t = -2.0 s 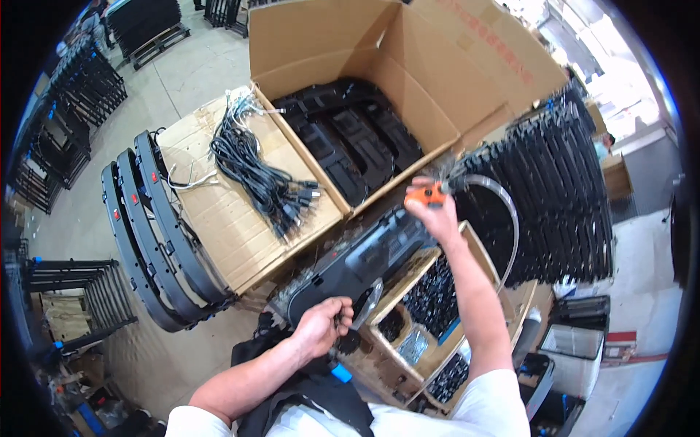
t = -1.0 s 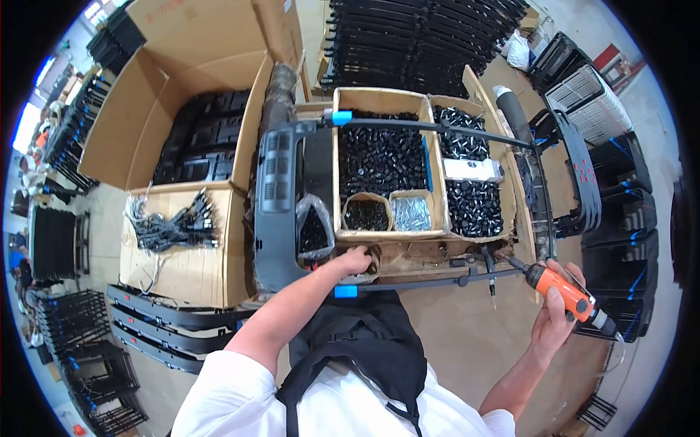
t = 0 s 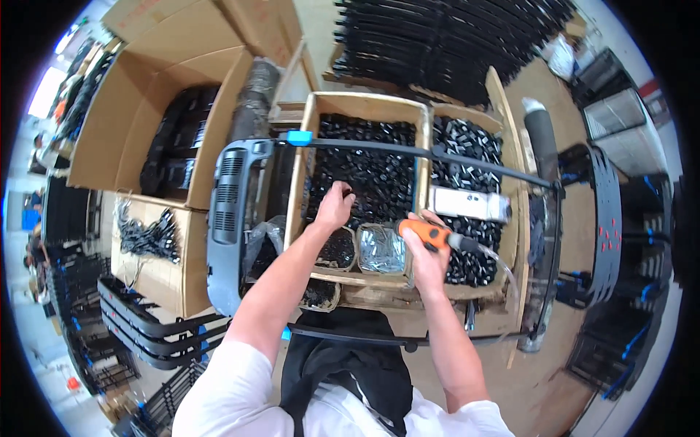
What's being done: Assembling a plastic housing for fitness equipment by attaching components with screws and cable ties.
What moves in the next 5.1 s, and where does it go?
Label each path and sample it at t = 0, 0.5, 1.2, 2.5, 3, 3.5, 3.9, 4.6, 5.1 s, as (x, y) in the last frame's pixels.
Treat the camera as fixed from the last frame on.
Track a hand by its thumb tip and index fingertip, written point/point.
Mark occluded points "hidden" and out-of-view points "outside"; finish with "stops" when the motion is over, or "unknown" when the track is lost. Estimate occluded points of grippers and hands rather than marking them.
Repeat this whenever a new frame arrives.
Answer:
orange pneumatic screwdriver: (427, 234) (399, 203) stops
small black plastic roller: hidden hidden hidden hidden (257, 267) (221, 267) stops
small black plastic roller: hidden hidden hidden hidden hidden hidden (241, 287) (242, 271) (239, 170)
left hand: (354, 198)/(349, 192) (311, 290)/(322, 284) (321, 267)/(331, 266) (303, 276)/(317, 279) (276, 283)/(289, 284) (248, 307)/(258, 300) (236, 292)/(245, 281) (241, 270)/(254, 267) (257, 281)/(277, 275)
right hand: (408, 233)/(425, 215) (402, 246)/(406, 247) (400, 240)/(400, 233) (301, 277)/(303, 272) (269, 271)/(265, 257) (227, 268)/(223, 256) (232, 253)/(232, 251) (239, 277)/(233, 267) (240, 180)/(238, 168)

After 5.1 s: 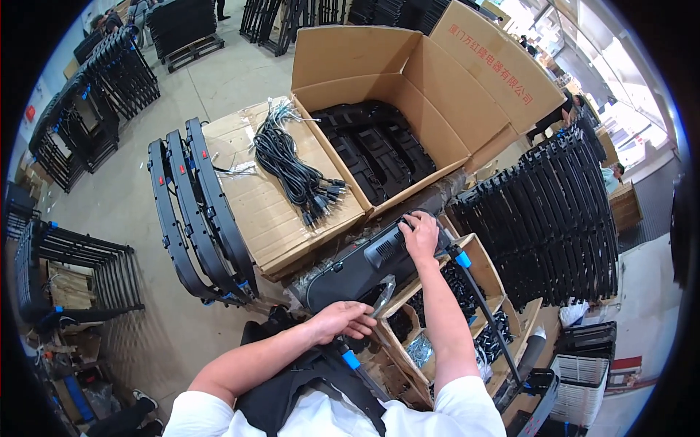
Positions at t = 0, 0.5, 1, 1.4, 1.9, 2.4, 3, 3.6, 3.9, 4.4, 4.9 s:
orange pneumatic screwdriver: (452, 325) (452, 325) (452, 325) (452, 325) (452, 325) (452, 325) (451, 321) (449, 306) (453, 313) (457, 321) (436, 282)
handful of small black screws: hidden hidden hidden hidden hidden hidden hidden hidden hidden (375, 306) (377, 275)
left hand: (363, 306)/(371, 312) (362, 311)/(368, 315) (377, 321)/(380, 326) (389, 319)/(390, 325) (390, 312)/(393, 318) (399, 315)/(405, 318) (391, 319)/(395, 325) (387, 335)/(390, 338) (387, 331)/(392, 334) (382, 287)/(388, 293) (378, 255)/(387, 261)
right hand: (402, 227)/(406, 218) (407, 232)/(413, 224) (387, 318)/(395, 304) (390, 319)/(391, 314) (405, 322)/(405, 318) (423, 330)/(420, 327) (444, 313)/(444, 316) (439, 298)/(449, 296) (444, 308)/(456, 302) (443, 316)/(459, 300) (419, 277)/(436, 261)

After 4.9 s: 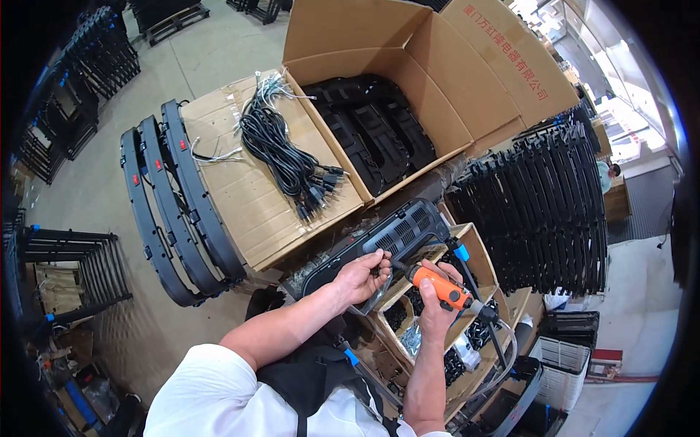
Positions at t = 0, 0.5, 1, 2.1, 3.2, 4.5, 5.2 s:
orange pneumatic screwdriver: (441, 287) (456, 259) (453, 220) (452, 215) (448, 233) (420, 299) (398, 283)
handful of small black screws: (376, 271) (393, 262) hidden (390, 260) (401, 271) (356, 291) hidden
left hand: (378, 250)/(387, 256) (395, 247)/(406, 252) (399, 260)/(404, 270) (391, 239)/(400, 244) (401, 256)/(410, 259) (353, 267)/(364, 273) (353, 288)/(366, 291)
right hand: (425, 282)/(441, 266) (441, 252)/(457, 238) (438, 213)/(452, 203) (434, 210)/(446, 197) (431, 228)/(446, 215) (403, 298)/(418, 275) (378, 281)/(395, 259)

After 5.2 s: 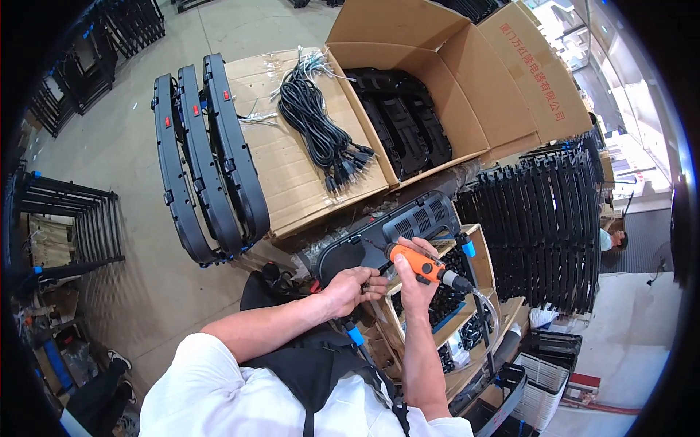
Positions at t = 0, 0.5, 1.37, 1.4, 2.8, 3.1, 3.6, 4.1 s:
orange pneumatic screwdriver: (417, 263) (411, 252) (403, 241) (404, 241) (398, 275) (396, 269) (387, 262) (425, 409)
left hand: (367, 268)/(378, 272) (359, 269)/(368, 273) (353, 260)/(361, 271) (353, 260)/(361, 270) (349, 251)/(359, 253) (350, 251)/(359, 251) (359, 279)/(372, 281) (400, 277)/(408, 289)
right hand: (399, 258)/(416, 241) (393, 248)/(409, 231) (383, 240)/(392, 223) (383, 241)/(394, 223) (378, 272)/(394, 252) (376, 266)/(392, 245) (368, 259)/(381, 240) (420, 403)/(434, 397)

